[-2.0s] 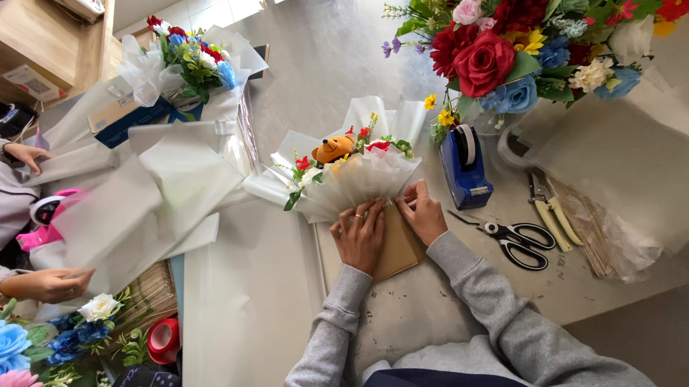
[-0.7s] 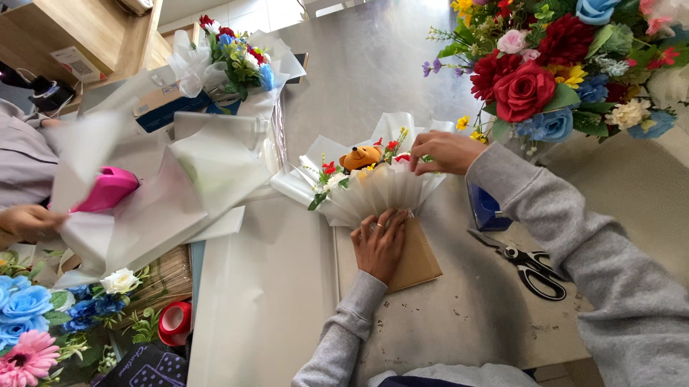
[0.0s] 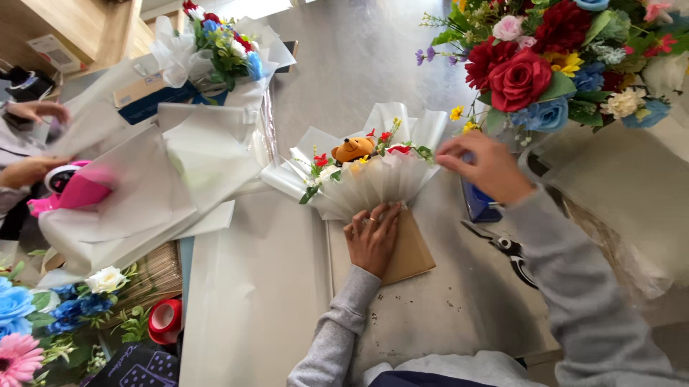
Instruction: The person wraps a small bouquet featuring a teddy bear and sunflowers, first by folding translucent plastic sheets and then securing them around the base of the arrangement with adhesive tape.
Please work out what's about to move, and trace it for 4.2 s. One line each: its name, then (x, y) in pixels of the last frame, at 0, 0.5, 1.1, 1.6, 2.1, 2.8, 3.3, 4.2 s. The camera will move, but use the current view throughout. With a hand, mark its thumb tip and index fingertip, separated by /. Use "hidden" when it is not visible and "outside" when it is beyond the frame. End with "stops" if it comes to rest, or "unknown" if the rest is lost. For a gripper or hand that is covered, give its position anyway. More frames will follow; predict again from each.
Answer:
left hand: (393, 217)/(399, 206) (391, 217)/(399, 206) (391, 216)/(398, 204) (392, 215)/(399, 202) (392, 217)/(388, 199) (394, 218)/(384, 199) (394, 218)/(385, 200) (379, 217)/(381, 203)
right hand: (434, 160)/(436, 152) (498, 202)/(501, 195) (503, 195)/(502, 198) (503, 218)/(513, 223) (409, 214)/(406, 189) (392, 204)/(398, 192) (392, 204)/(398, 192) (399, 210)/(400, 201)

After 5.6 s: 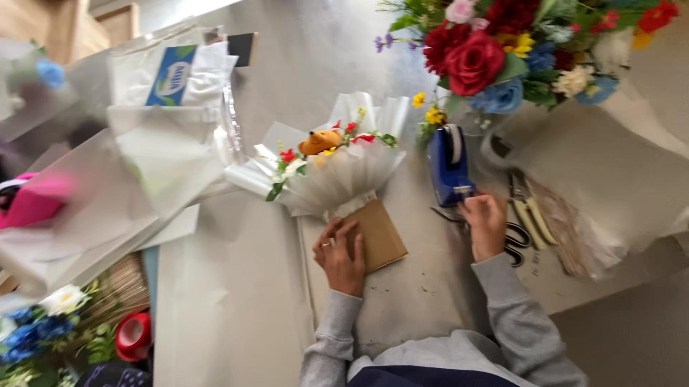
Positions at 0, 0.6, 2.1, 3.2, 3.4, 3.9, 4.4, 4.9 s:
translucent plastic sheet: hidden hidden hidden (617, 169) (610, 175) (655, 166) (450, 218) (347, 250)
translucent plastic sheet: hidden hidden hidden hidden hidden (641, 169) (439, 220) (355, 245)
left hand: (359, 237)/(355, 224) (361, 234)/(354, 223) (363, 238)/(354, 210) (345, 262)/(322, 249) (360, 265)/(327, 248) (350, 225)/(329, 211) (333, 260)/(371, 238) (322, 274)/(324, 254)
right hand: (466, 199)/(470, 200) (432, 203)/(432, 195) (366, 192)/(370, 191) (647, 229)/(682, 236) (651, 235)/(653, 249) outside (404, 277)/(399, 277) (368, 259)/(364, 246)

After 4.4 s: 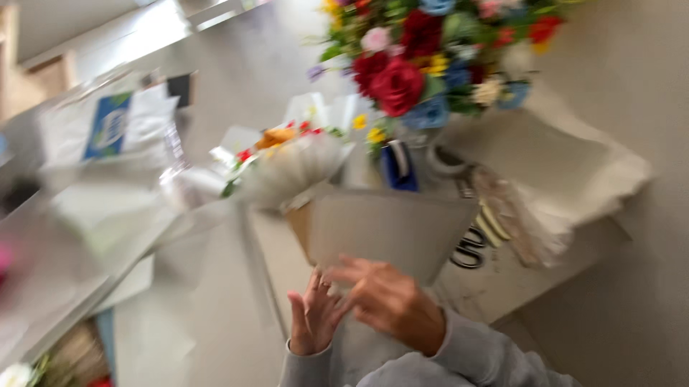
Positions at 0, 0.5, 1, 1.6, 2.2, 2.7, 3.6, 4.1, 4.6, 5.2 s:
translucent plastic sheet: (388, 234) (307, 278) (310, 279) (194, 342) (256, 293) (260, 319) (290, 309) (294, 303) (300, 284) (309, 291)
translucent plastic sheet: (388, 234) (321, 268) (325, 268) (358, 219) (353, 233) stops
left hand: (288, 292)/(326, 262) (282, 307)/(284, 286) (251, 319)/(268, 295) outside/(173, 384) (256, 352)/(271, 319) (268, 357)/(304, 319) (317, 317)/(324, 311) (314, 319)/(327, 309) (325, 294)/(334, 275) (233, 276)/(226, 255)
right hand: (350, 301)/(345, 302) (323, 286)/(318, 272) (366, 241)/(368, 222) (365, 215)/(367, 189) (261, 349)/(232, 340) (314, 355)/(295, 342) (340, 330)/(313, 319) (348, 336)/(319, 325) (369, 311)/(371, 259) (375, 314)/(363, 266)

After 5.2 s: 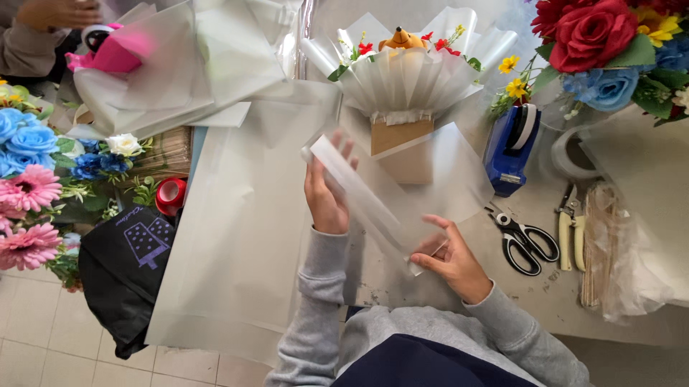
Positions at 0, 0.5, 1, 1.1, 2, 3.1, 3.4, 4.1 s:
teddy bear bouquet on cardboard base: (403, 86) (403, 86) (403, 86) (403, 86) (401, 22) (389, 37) stops
translucent plastic sheet: (368, 206) (392, 188) (334, 207) (319, 212) (336, 200) (359, 208) (343, 218) (356, 211)
translucent plastic sheet: (431, 181) (431, 181) (421, 180) (418, 177) (412, 75) (408, 166) (410, 175) (418, 21)
left hand: (318, 155)/(320, 135) (411, 225)/(405, 211) (358, 246)/(352, 230) (346, 249)/(342, 235) (356, 237)/(356, 226) (373, 244)/(370, 232) (362, 253)/(358, 239) (371, 248)/(369, 238)
right hand: (414, 259)/(427, 215) (416, 241)/(445, 207) (390, 197)/(391, 157) (391, 184)/(389, 151) (377, 71)/(397, 35) (402, 193)/(406, 171) (401, 205)/(397, 187) (394, 70)/(392, 43)

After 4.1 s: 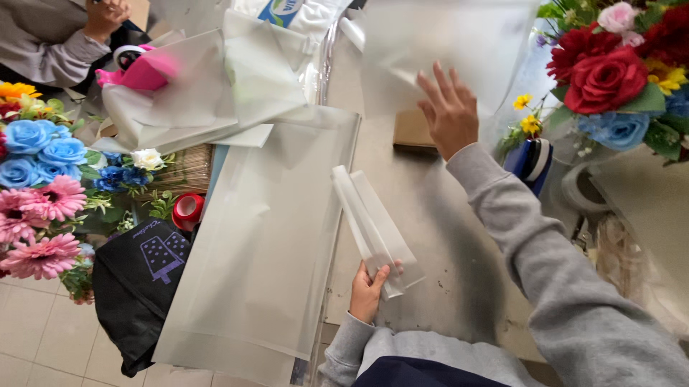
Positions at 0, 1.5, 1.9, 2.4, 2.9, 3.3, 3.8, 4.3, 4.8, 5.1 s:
translucent plastic sheet: (372, 230) (393, 216) (393, 216) (394, 215) (393, 211) (393, 210) (396, 215) (396, 217) (406, 239) (380, 189)
translucent plastic sheet: (444, 56) (437, 147) (437, 147) (437, 147) (437, 147) (437, 147) (437, 147) (437, 147) (349, 118) (300, 185)
left hand: (388, 267)/(384, 257) (404, 250)/(377, 232) (409, 257)/(397, 234) (409, 258)/(392, 233) (410, 256)/(398, 230) (415, 259)/(397, 231) (417, 261)/(404, 238) (415, 261)/(402, 239) (416, 261)/(402, 238) (413, 264)/(397, 252)
right hand: (418, 98)/(419, 74) (422, 259)/(427, 252) (420, 261)/(426, 252) (419, 258)/(426, 248) (419, 260)/(425, 241) (417, 263)/(425, 241) (436, 231)/(437, 218) (450, 180)/(438, 171) (354, 131)/(320, 130) (350, 162)/(318, 180)

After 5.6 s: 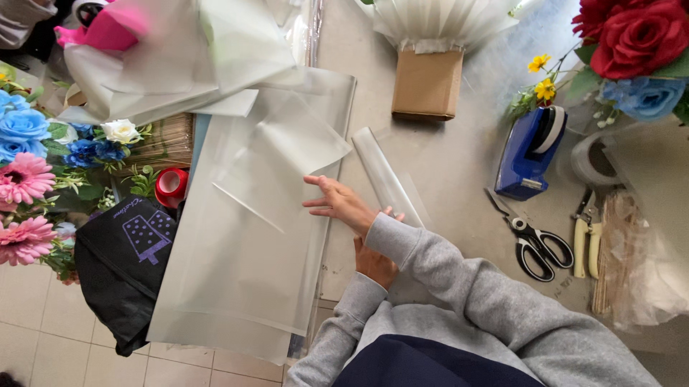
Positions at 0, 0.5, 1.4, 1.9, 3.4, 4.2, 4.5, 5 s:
left hand: (402, 243)/(401, 225) (414, 240)/(401, 215) stops
right hand: (322, 177)/(305, 178) (441, 229)/(436, 220) (436, 246)/(433, 230) (431, 246)/(427, 229) (434, 247)/(422, 237) (430, 246)/(421, 233) (425, 242)/(417, 230) (429, 242)/(424, 230)

